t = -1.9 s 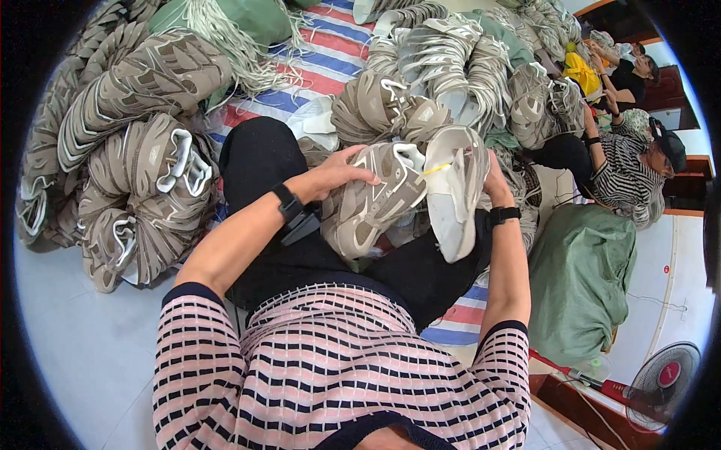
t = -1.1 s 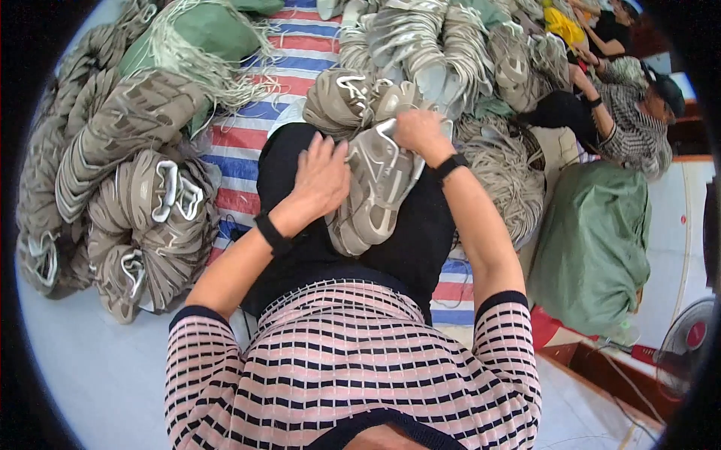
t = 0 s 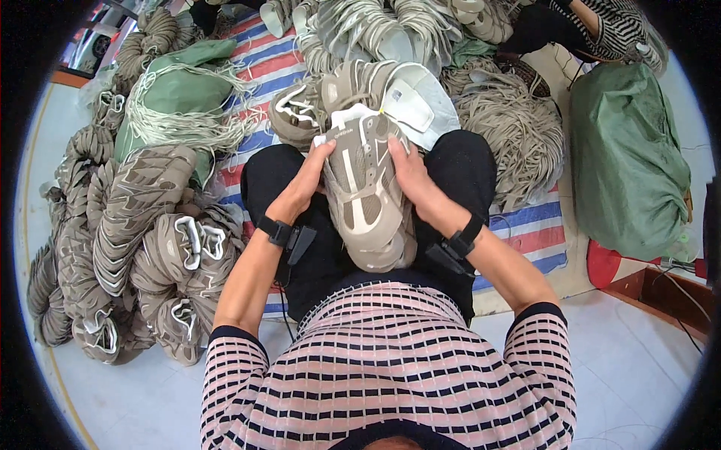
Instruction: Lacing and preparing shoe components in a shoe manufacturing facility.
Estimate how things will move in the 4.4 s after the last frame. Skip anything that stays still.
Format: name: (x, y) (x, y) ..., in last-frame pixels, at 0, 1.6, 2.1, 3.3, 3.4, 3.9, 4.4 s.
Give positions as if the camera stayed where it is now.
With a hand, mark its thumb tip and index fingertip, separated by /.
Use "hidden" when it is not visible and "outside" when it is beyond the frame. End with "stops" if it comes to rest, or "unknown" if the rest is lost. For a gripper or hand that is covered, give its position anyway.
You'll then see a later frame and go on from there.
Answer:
flat beige shoelace: hidden (494, 151) (592, 81) (281, 177) (288, 174) (407, 96) (424, 163)
left hand: (335, 141)/(340, 143) (363, 182)/(349, 140) (368, 179)/(358, 136) (150, 147)/(159, 157) (149, 151)/(159, 161) (223, 161)/(230, 172) (293, 146)/(301, 153)
right hand: (393, 141)/(400, 143) (489, 146)/(484, 152) (639, 46)/(634, 51) (494, 120)/(492, 121) (506, 104)/(502, 104) (633, 85)/(623, 79) (556, 125)/(561, 114)

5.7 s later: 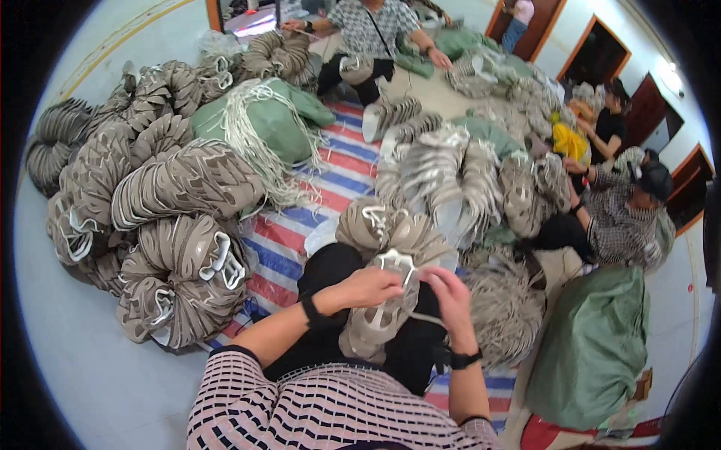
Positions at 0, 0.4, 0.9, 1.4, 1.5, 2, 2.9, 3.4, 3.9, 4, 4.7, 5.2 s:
taupe sneaker upper with white trim: (381, 306) (381, 306) (381, 306) (381, 306) (381, 306) (385, 296) (384, 296) (382, 294) (388, 294) (383, 294) (379, 291) (387, 291)
flat beige shoelace: (419, 315) (434, 311) (453, 323) (385, 303) (386, 304) (386, 304) (382, 306) (385, 297) (369, 277) (362, 280) (355, 282) (365, 285)
left hand: (399, 286)/(393, 284) (385, 312)/(376, 320) (371, 295)/(360, 299) (378, 295)/(364, 294) (378, 296)/(364, 295) (379, 297)/(364, 297) (374, 300)/(375, 294) (373, 300)/(376, 293) (255, 176)/(255, 171) (183, 138)/(181, 136) (217, 159)/(223, 158) (241, 155)/(251, 152)
right hand: (442, 278)/(437, 270) (398, 316)/(397, 317) (465, 328)/(467, 324) (398, 306)/(401, 305) (397, 307)/(401, 306) (396, 308)/(399, 306) (390, 303)/(392, 304) (390, 299)/(390, 296) (387, 309)/(388, 300) (383, 306)/(384, 298) (383, 311)/(390, 307) (394, 310)/(391, 316)

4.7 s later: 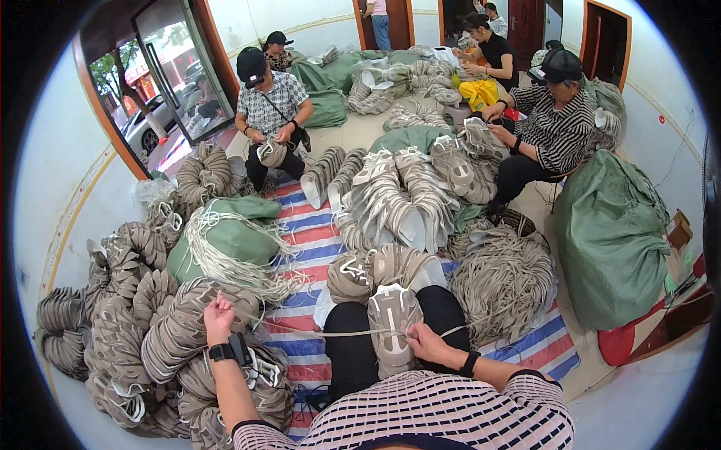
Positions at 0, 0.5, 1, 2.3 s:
flat beige shoelace: (372, 332) (379, 330) (391, 328) (372, 319)
left hand: (213, 294)/(218, 291) (230, 283)/(236, 276) (170, 296)/(170, 287) (321, 228)/(333, 235)
right hand: (407, 341)/(411, 334) (413, 335)/(415, 341) (570, 170)/(564, 173) (391, 249)/(385, 250)

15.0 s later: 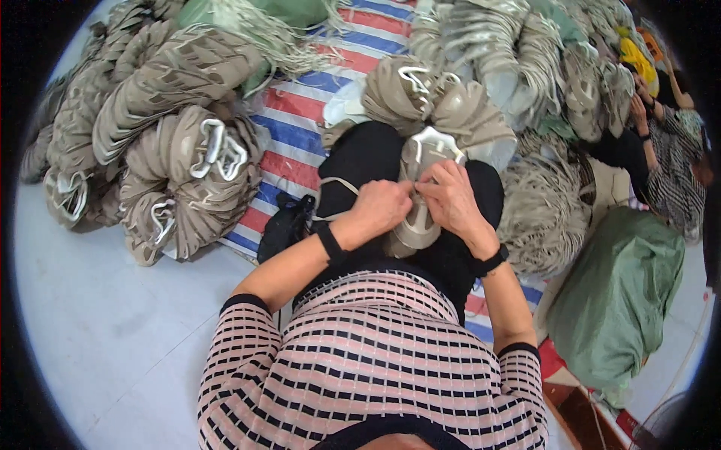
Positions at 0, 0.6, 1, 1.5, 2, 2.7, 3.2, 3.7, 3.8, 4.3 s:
flat beige shoelace: (403, 188) (411, 188) (400, 191) (395, 191) (427, 202) (429, 202) (429, 203) (428, 202) (429, 201) (447, 183)
left hand: (406, 197)/(403, 195) (409, 194)/(410, 177) (398, 190)/(400, 176) (396, 193)/(392, 177) (406, 197)/(412, 182) (413, 207)/(412, 184) (406, 184)/(411, 186) (405, 191)/(403, 184) (404, 191)/(400, 184) (404, 202)/(412, 194)
right hand: (431, 196)/(421, 188) (427, 200)/(422, 196) (422, 190)/(414, 187) (406, 184)/(408, 186) (455, 163)/(453, 161) (498, 150)/(499, 146) (449, 187)/(452, 174) (454, 186)/(448, 180) (470, 179)/(462, 172) (600, 157)/(600, 154)

